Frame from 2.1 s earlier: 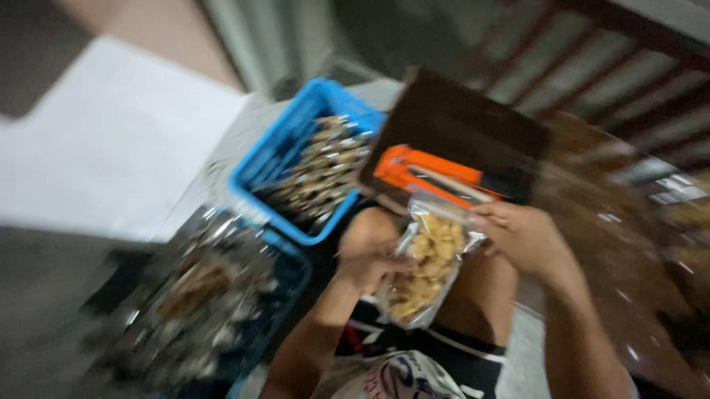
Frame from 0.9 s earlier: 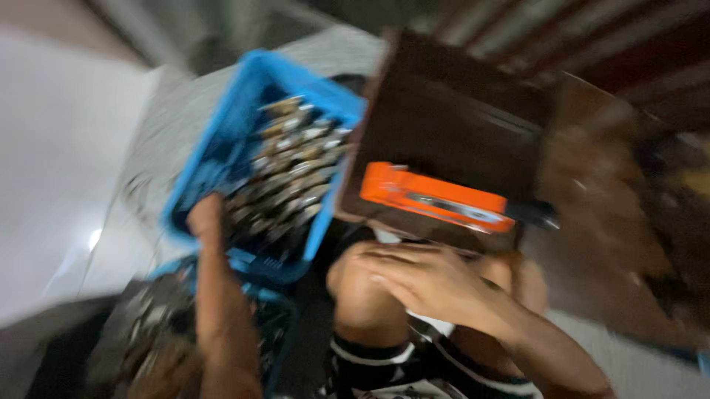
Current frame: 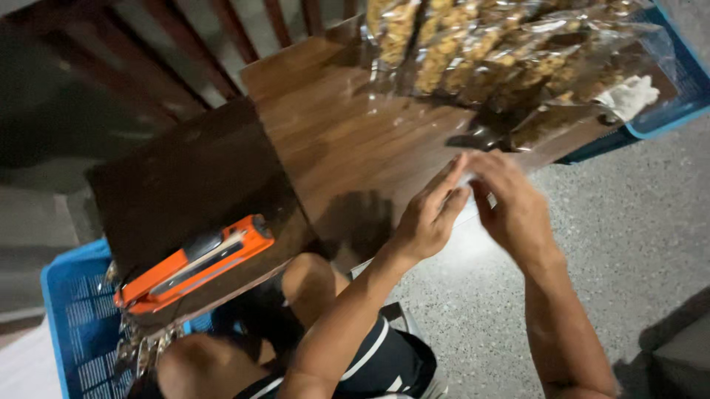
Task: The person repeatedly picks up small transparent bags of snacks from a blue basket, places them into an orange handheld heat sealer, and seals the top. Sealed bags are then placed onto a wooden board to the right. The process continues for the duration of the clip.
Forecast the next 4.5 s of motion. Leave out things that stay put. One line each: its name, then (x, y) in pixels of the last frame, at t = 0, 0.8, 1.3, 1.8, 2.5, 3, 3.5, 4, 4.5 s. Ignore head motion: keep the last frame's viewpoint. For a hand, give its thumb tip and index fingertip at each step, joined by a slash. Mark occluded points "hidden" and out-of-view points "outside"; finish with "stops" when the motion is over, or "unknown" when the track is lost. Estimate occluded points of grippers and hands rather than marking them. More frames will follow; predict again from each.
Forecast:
clear bag of yellow snacks: (488, 150) (443, 187) (289, 298) (264, 295) (252, 302) (256, 298) (266, 310) (237, 374) (55, 396)
orange heat sealer: (195, 265) (195, 265) (195, 265) (225, 269) (232, 260) (237, 256) (225, 259) (212, 262) (212, 262)
left hand: (461, 192)/(459, 155) (434, 229)/(406, 170) (280, 313)/(282, 285) (243, 303)/(254, 297) (233, 307)/(248, 293) (237, 305)/(250, 292) (250, 322)/(267, 307) (227, 398)/(184, 369) (68, 388)/(46, 378)
right hand: (477, 188)/(474, 161) (485, 173)/(470, 163) (288, 248)/(261, 219) (288, 244)/(248, 222) (296, 237)/(259, 219) (299, 236)/(265, 216) (287, 239)/(246, 217) (232, 333)/(226, 322) outside

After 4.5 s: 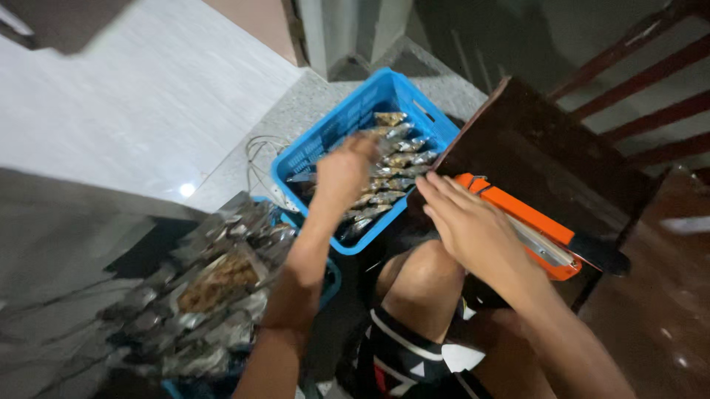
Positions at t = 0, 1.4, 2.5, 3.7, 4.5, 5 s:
clear bag of yellow snacks: hidden outside (600, 341) (510, 266) (505, 265) (523, 313)
orange heat sealer: (521, 225) (521, 225) (521, 225) (508, 218) (492, 214) (465, 196)
left hand: (369, 156)/(375, 135) outside (617, 369)/(620, 327) (510, 259)/(519, 258) (504, 260)/(514, 261) (513, 307)/(535, 318)
right hand: (431, 217)/(426, 185) outside outside (623, 293)/(623, 252) (616, 292)/(613, 249) (642, 296)/(650, 263)

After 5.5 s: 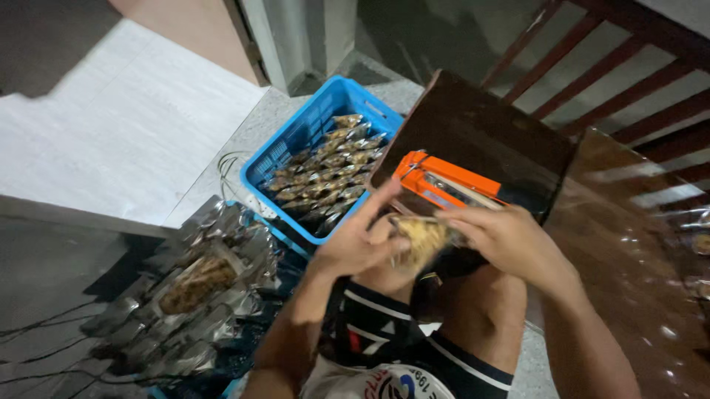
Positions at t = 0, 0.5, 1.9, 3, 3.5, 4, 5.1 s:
clear bag of yellow snacks: (419, 242) (321, 128) hidden hidden hidden hidden hidden
clear bag of yellow snacks: hidden hidden outside (469, 264) (457, 237) stops
orange heat sealer: (455, 188) (455, 188) (455, 188) (455, 188) (472, 194) (467, 193) (464, 194)
left hand: (400, 244)/(399, 192) (312, 122)/(311, 116) (672, 243)/(682, 228) (477, 267)/(480, 265) (464, 226)/(475, 227) (459, 229)/(468, 233) (459, 230)/(469, 234)
right hand: (456, 227)/(445, 215) (391, 151)/(384, 131) outside (591, 229)/(594, 186) (551, 228)/(553, 194) (544, 230)/(542, 198) (540, 230)/(539, 197)

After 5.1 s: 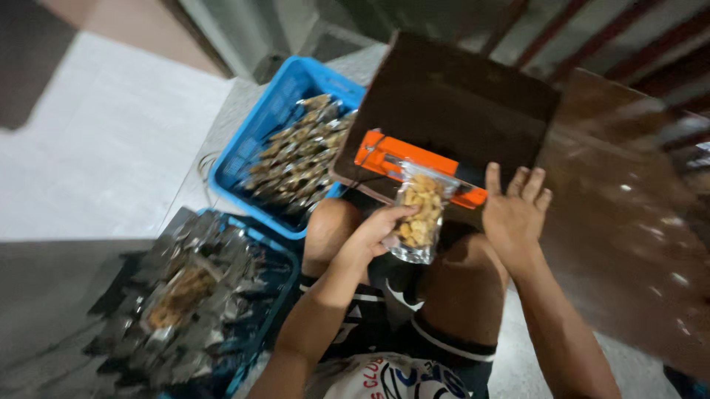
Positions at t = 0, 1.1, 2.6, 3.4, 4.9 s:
clear bag of yellow snacks: (420, 212) (370, 221) hidden hidden hidden
clear bag of yellow snacks: hidden hidden hidden outside (456, 217)
orange heat sealer: (422, 170) (427, 152) stops
left hand: (415, 209)/(428, 211) (339, 232)/(336, 174) (322, 78)/(321, 81) outside (453, 210)/(466, 211)
right hand: (498, 200)/(497, 166) (385, 209)/(371, 192) (478, 171)/(482, 144) outside (548, 190)/(550, 141)

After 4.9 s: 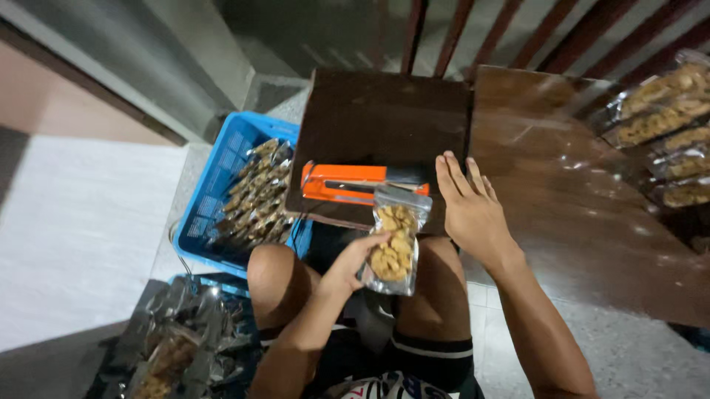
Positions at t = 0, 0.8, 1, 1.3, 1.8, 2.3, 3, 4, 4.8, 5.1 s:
clear bag of yellow snacks: (395, 241) (374, 227) (374, 228) (374, 227) (375, 226) (380, 234) (345, 249) (245, 127) (242, 133) (264, 131)
left hand: (390, 235)/(405, 232) (366, 217)/(382, 208) (365, 217)/(384, 210) (365, 218)/(384, 212) (364, 218)/(381, 213) (367, 229)/(386, 225) (309, 268)/(316, 236) (237, 129)/(237, 115) (238, 125)/(242, 117) (267, 120)/(280, 128)
right hand: (458, 201)/(445, 158) (441, 200)/(427, 169) (443, 201)/(426, 170) (445, 202)/(430, 170) (442, 201)/(431, 171) (445, 207)/(432, 165) (362, 287)/(355, 254) (358, 172)/(352, 142) (401, 172)/(399, 136) (473, 195)/(482, 159)

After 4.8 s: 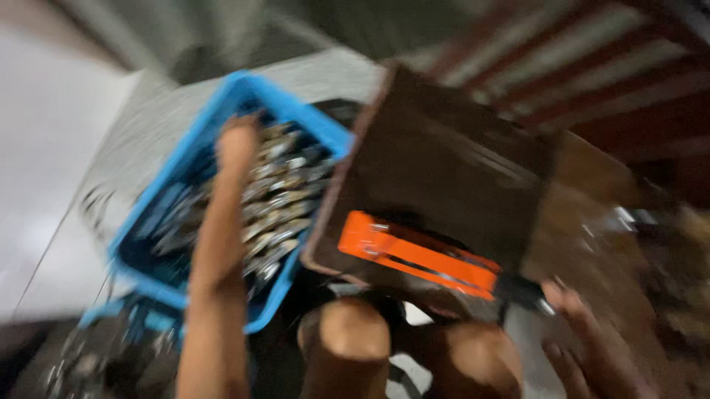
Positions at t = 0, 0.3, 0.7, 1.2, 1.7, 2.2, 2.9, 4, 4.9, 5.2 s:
clear bag of yellow snacks: (255, 124) (280, 123) stops
clear bag of yellow snacks: hidden hidden outside outside outside (496, 362) (488, 357) (482, 357) (315, 299) (258, 251)
orange heat sealer: (422, 257) (422, 257) (422, 257) (422, 257) (422, 257) (462, 263) (443, 253) (444, 255) (460, 272) (460, 272)
left hand: (256, 119)/(263, 107) (380, 219)/(384, 221) outside outside outside/(676, 383) (476, 346)/(487, 333) (472, 335)/(483, 326) (468, 338)/(478, 328) (323, 303)/(305, 276) (274, 243)/(236, 250)
right hand: (553, 333)/(566, 284) (634, 381)/(669, 347) outside outside outside (606, 351)/(610, 308) (563, 327)/(558, 291) (564, 333)/(555, 291) outside/(407, 348) outside/(406, 365)

